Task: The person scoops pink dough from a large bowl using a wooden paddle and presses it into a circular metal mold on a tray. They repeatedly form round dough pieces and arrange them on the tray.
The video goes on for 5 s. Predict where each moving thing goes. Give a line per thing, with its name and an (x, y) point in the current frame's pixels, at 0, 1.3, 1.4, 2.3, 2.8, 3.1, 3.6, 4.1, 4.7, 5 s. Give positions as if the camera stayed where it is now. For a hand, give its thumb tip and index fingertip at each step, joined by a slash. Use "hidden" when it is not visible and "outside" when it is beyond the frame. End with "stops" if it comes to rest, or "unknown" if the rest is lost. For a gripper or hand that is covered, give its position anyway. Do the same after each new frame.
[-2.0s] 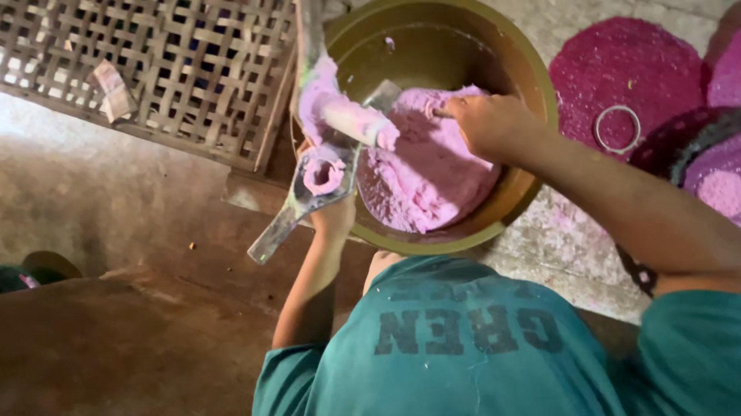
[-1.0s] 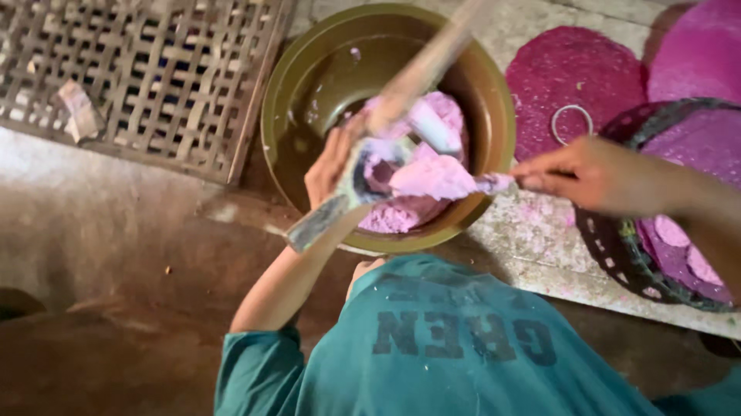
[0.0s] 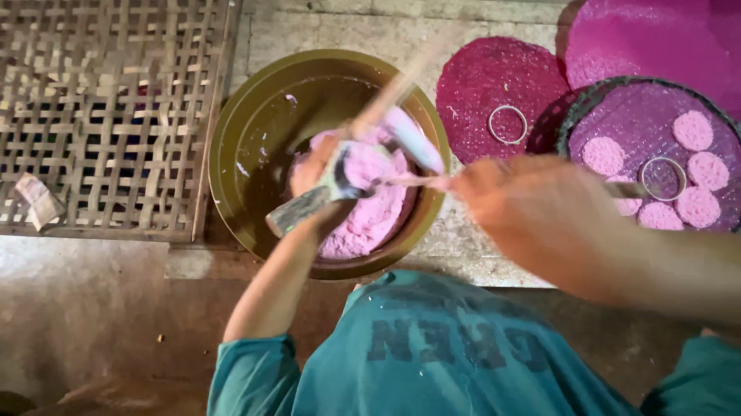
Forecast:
wooden dough press with brass barrel: (353, 169) (311, 134) (289, 128) (497, 251) (695, 289) outside outside outside (719, 198) (733, 184)
thin dough spatula: (411, 181) (373, 151) (363, 165) (351, 210) stops
left hand: (371, 169)/(346, 121) (311, 139)/(267, 89) (282, 125)/(226, 81) (491, 271)/(505, 240) (678, 307)/(685, 285) (740, 275)/outside outside (690, 114)/(709, 116) (639, 117)/(662, 125) (661, 99)/(684, 108)
right hand: (485, 197)/(477, 179) (385, 170)/(382, 149) (385, 193)/(377, 175) (599, 310)/(645, 297) outside outside outside outside outside/(740, 267) outside

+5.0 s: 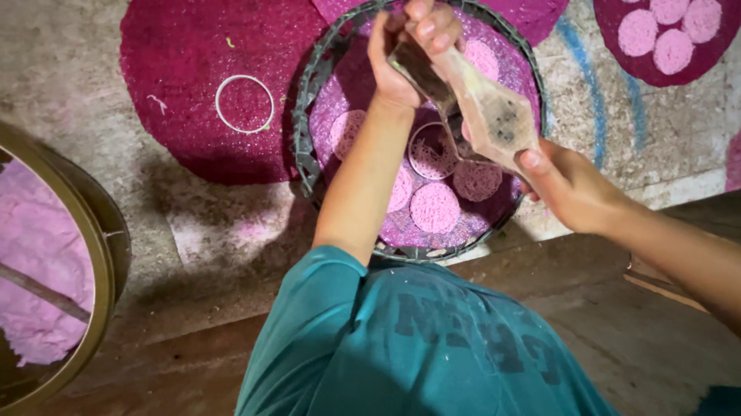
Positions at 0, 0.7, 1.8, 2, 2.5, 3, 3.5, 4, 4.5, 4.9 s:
wooden dough press with brass barrel: (484, 122) (474, 118) (654, 158) (658, 157) (502, 119) (439, 78) (436, 58) (455, 56) (450, 45) (593, 87)
white ring mold: (434, 150) (434, 150) (454, 111) (429, 69) (424, 105) (424, 105) (424, 105) (424, 105) (424, 105) (437, 94)
left hand: (386, 11)/(413, 23) (387, 10)/(412, 17) (438, 146)/(459, 55) (423, 113)/(427, 13) (411, 20)/outside outside/(346, 10) outside outside outside (424, 130)/(442, 37)
right hand: (527, 150)/(512, 168) (520, 146)/(513, 181) (665, 232)/(610, 189) (664, 231)/(602, 194) (551, 149)/(511, 187) (482, 92)/(500, 140) (480, 72)/(488, 99) (495, 68)/(513, 112) (493, 59)/(495, 87) (615, 148)/(551, 138)

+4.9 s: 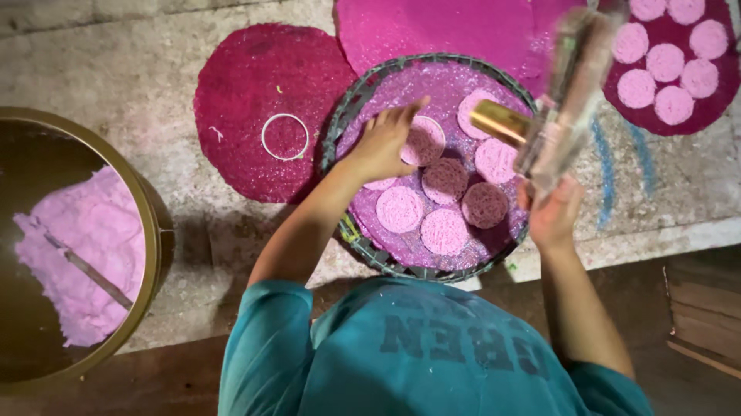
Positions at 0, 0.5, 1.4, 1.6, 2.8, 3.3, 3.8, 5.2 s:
wooden dough press with brass barrel: (550, 133) (646, 217) (503, 226) (386, 339) outside outside outside outside
thin dough spatula: (88, 272) (88, 272) (88, 272) (88, 272) (88, 272) (112, 218) (40, 252) (121, 274)
white ring mold: (420, 140) (383, 75) (402, 90) stops
left hand: (415, 172)/(426, 98) (386, 106)/(364, 33) (458, 255)/(506, 189) (412, 384)/(464, 334) outside outside outside outside
right hand: (572, 181)/(523, 176) (646, 267)/(592, 253) (521, 280)/(533, 241) (443, 359)/(466, 302) outside (103, 256)/(100, 229) outside outside

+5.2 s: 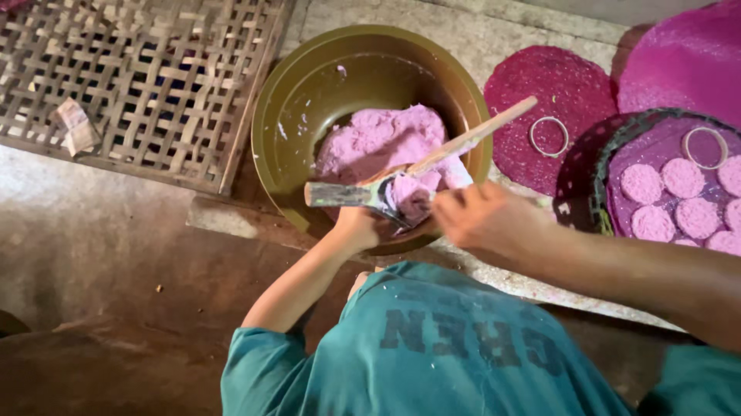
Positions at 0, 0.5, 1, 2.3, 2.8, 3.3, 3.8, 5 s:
wooden dough press with brass barrel: (399, 196) (397, 179) (350, 128) (661, 261) outside outside outside outside
thin dough spatula: (431, 199) (427, 177) (401, 171) (382, 177) stops
round black basket tray: (677, 191) (677, 191) (677, 191) (677, 191) (677, 191) (682, 223) (720, 230) outside
left hand: (410, 203)/(406, 161) (413, 187)/(406, 149) (365, 127)/(340, 93) (522, 275)/(526, 249) (739, 354)/outside (668, 143)/(665, 137) (616, 246)/(611, 210) (702, 111)/(714, 126)
right hand: (463, 206)/(456, 192) (446, 201)/(448, 191) (422, 197)/(410, 166) (719, 278)/(698, 213) outside outside outside outside

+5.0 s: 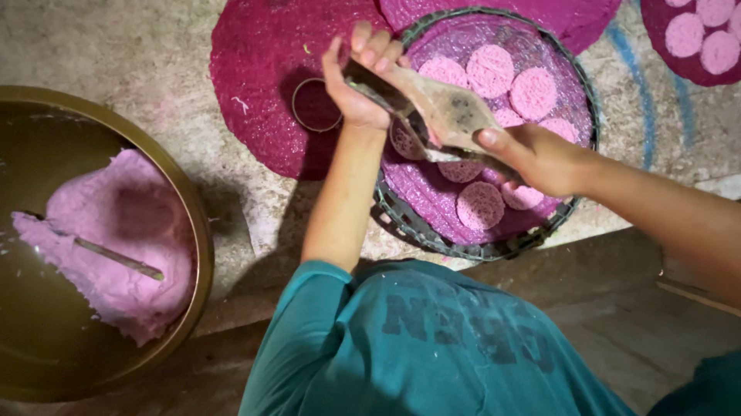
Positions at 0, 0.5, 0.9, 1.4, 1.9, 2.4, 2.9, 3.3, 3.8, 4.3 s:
wooden dough press with brass barrel: (446, 118) (435, 106) (445, 110) (424, 119) (620, 134) (564, 6) outside stops
white ring mold: (412, 135) (412, 135) (412, 135) (412, 135) (421, 141) (306, 206) (301, 217) stops
round translucent pink plastic sheet: (489, 129) (489, 129) (489, 129) (489, 129) (489, 129) (489, 129) (489, 129) (465, 112) (476, 119) (565, 112)
left hand: (337, 38)/(356, 53) (323, 15)/(347, 35) (340, 25)/(360, 41) (315, 27)/(352, 44) (426, 177)/(409, 94) (326, 224)/(285, 179) (362, 184)/(349, 157) (384, 140)/(371, 127) (382, 131)/(374, 131) (473, 56)/(462, 55)
right hand: (484, 131)/(497, 173) (466, 130)/(468, 146) (480, 126)/(495, 157) (460, 136)/(451, 128) (628, 189)/(556, 162) (546, 23)/(574, 1) (557, 104)/(563, 85) (572, 116)/(579, 113) (587, 101)/(589, 101) (721, 61)/(716, 64)

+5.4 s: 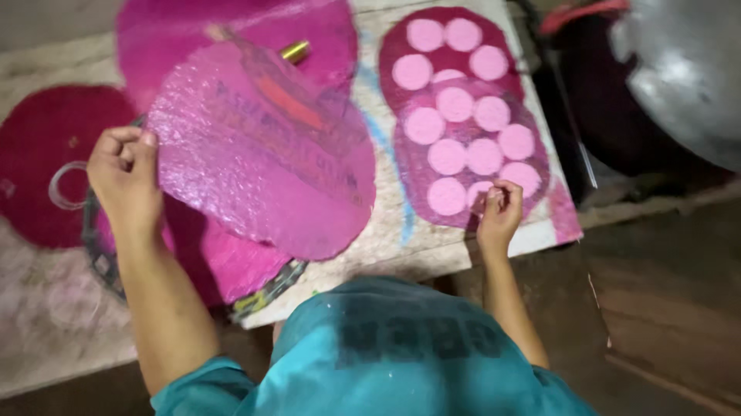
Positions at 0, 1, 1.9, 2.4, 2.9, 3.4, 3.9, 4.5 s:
wooden dough press with brass barrel: (269, 67) (251, 61) outside outside outside outside outside outside
round translucent pink plastic sheet: (469, 153) (383, 178) (383, 178) (383, 178) hidden hidden hidden hidden
round translucent pink plastic sheet: (264, 148) (187, 189) stops
left hand: (153, 141)/(153, 142) (7, 312)/outside outside/(41, 381) outside outside outside outside outside
right hand: (491, 188)/(494, 184) (291, 89)/(309, 76) (124, 362)/(123, 320) outside outside outside outside outside

